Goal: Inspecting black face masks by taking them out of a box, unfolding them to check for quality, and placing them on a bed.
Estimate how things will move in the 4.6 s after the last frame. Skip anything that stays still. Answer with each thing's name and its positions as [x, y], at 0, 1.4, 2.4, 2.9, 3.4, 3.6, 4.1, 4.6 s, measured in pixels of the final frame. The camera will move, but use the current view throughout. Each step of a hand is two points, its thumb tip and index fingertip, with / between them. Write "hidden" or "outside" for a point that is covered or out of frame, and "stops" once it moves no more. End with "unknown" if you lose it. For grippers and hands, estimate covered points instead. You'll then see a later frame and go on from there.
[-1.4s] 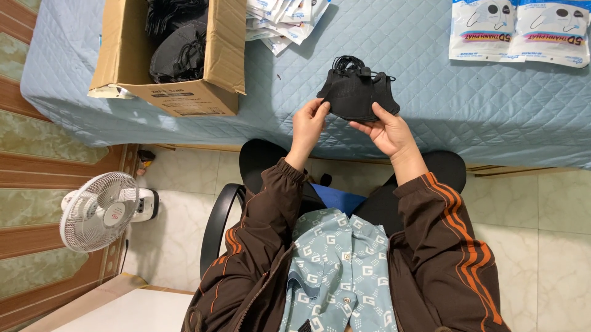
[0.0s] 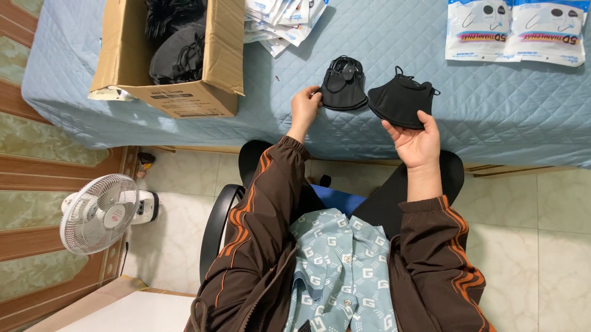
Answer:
bunch of black face masks: [402, 101] [381, 83] [379, 84] [379, 85] [367, 109] [358, 120] [361, 125] [392, 120]
black face mask: hidden hidden hidden hidden hidden [351, 121] [353, 123] [329, 90]
left hand: [320, 95]/[319, 88] [336, 65]/[344, 50] [354, 85]/[351, 63] [329, 90]/[328, 75] [325, 111]/[331, 103] [339, 122]/[338, 114] [335, 124]/[330, 119] [313, 96]/[313, 97]
right hand: [422, 111]/[409, 106] [393, 94]/[380, 88] [391, 93]/[378, 87] [393, 93]/[378, 87] [383, 116]/[373, 114] [371, 128]/[364, 124] [375, 134]/[368, 125] [404, 122]/[394, 121]

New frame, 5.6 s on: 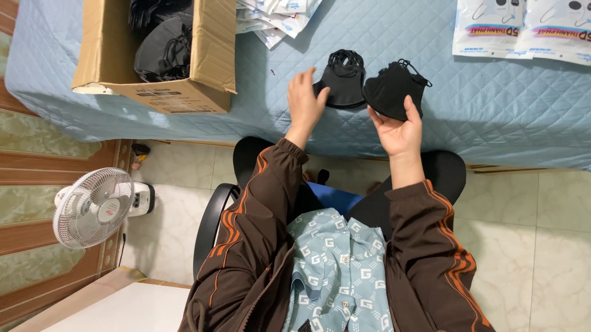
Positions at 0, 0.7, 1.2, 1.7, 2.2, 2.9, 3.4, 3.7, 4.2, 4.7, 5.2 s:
bunch of black face masks: [394, 92] [371, 74] [370, 74] [375, 75] [384, 79] [360, 105] [358, 107] [360, 108] [380, 106] [397, 104] [387, 78]
black face mask: hidden hidden hidden hidden hidden [354, 105] [352, 107] [353, 107] [320, 84] [342, 86] [341, 86]
left hand: [329, 90]/[316, 70] [358, 97]/[352, 72] [358, 97]/[352, 72] [356, 97]/[342, 59] [330, 86]/[319, 66] [338, 108]/[333, 108] [329, 109]/[324, 104] [329, 111]/[328, 109] [302, 88]/[302, 82] [324, 88]/[322, 78] [328, 76]/[318, 60]
right hand: [408, 95]/[396, 94] [381, 75]/[374, 72] [381, 75]/[374, 73] [387, 76]/[378, 72] [398, 81]/[383, 81] [386, 103]/[363, 103] [377, 108]/[361, 108] [372, 113]/[361, 110] [393, 109]/[381, 107] [411, 109]/[399, 104] [400, 82]/[387, 79]

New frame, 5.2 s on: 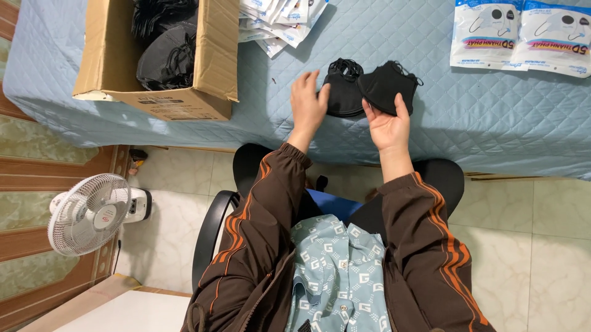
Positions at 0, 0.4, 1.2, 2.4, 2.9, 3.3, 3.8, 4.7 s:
bunch of black face masks: [388, 89] [378, 82] stops
left hand: [329, 85]/[320, 70] [357, 99]/[350, 75] [355, 100]/[351, 74] [336, 102]/[330, 80] [341, 98]/[342, 77] [341, 98]/[330, 74] [347, 115]/[327, 77] [343, 118]/[325, 78]
right hand: [400, 93]/[387, 90] [388, 84]/[378, 81] [384, 84]/[372, 79] [384, 84]/[373, 80] [384, 83]/[374, 79] [384, 83]/[374, 79] [385, 84]/[374, 80] [388, 87]/[375, 82]

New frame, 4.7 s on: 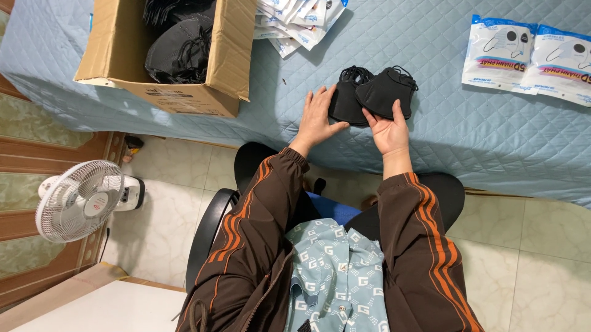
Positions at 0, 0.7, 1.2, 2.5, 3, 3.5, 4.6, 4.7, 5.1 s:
bunch of black face masks: [385, 94] [384, 95] [384, 95] [356, 117] [363, 120] [417, 101] [412, 100] stops
black face mask: hidden hidden hidden [353, 118] [358, 121] [305, 112] [353, 100] stops
left hand: [350, 125]/[336, 83] [350, 124]/[335, 84] [350, 123]/[334, 84] [334, 119]/[330, 116] [327, 118]/[328, 110] [287, 109]/[286, 101] [331, 94]/[330, 83] [332, 94]/[331, 85] [346, 108]/[332, 75]
right hand: [399, 98]/[386, 91] [397, 99]/[381, 93] [397, 99]/[382, 94] [377, 118]/[358, 113] [379, 124]/[369, 117] [434, 105]/[419, 102] [427, 103]/[417, 105] stops

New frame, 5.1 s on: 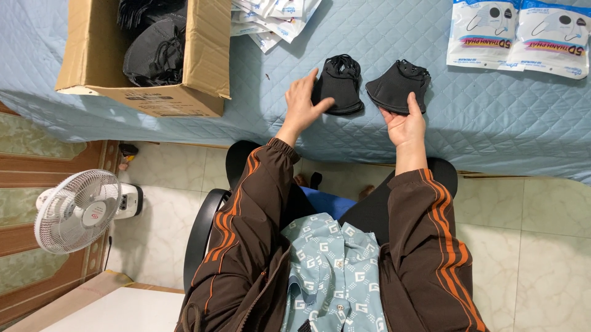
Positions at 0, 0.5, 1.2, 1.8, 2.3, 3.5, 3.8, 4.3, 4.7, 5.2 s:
bunch of black face masks: [399, 89] [399, 88] [399, 88] [399, 89] [399, 88] [398, 88] [398, 88] [399, 89] [404, 92] [344, 119]
left hand: [333, 100]/[316, 69] [336, 117]/[318, 68] [337, 110]/[314, 66] [336, 112]/[316, 67] [335, 113]/[316, 68] [333, 112]/[314, 68] [333, 112]/[314, 68] [333, 112]/[313, 68] [327, 123]/[297, 84] [324, 124]/[323, 109]
right hand: [413, 90]/[404, 93] [414, 90]/[404, 92] [414, 91]/[405, 93] [414, 90]/[405, 92] [414, 91]/[404, 93] [414, 91]/[404, 92] [414, 91]/[404, 92] [414, 91]/[404, 92] [420, 94]/[406, 95] [361, 117]/[351, 116]

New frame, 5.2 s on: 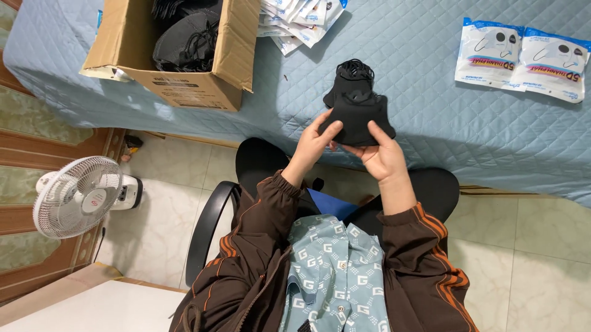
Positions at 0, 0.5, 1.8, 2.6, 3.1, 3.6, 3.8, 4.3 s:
bunch of black face masks: [356, 121] [354, 129] [357, 133] [403, 110] [418, 95] stops
black face mask: [355, 121] [352, 129] [352, 133] [314, 116] [327, 111] [348, 96] [350, 96] [353, 96]
left hand: [337, 124]/[337, 111] [341, 132]/[342, 124] [326, 130]/[324, 123] [295, 118]/[296, 115] [309, 99]/[310, 97] [324, 93]/[324, 88] [325, 95]/[326, 90] [346, 120]/[337, 73]
right hand: [373, 120]/[363, 119] [381, 130]/[361, 124] [375, 139]/[363, 130] [417, 116]/[409, 111] [428, 97]/[419, 95] stops

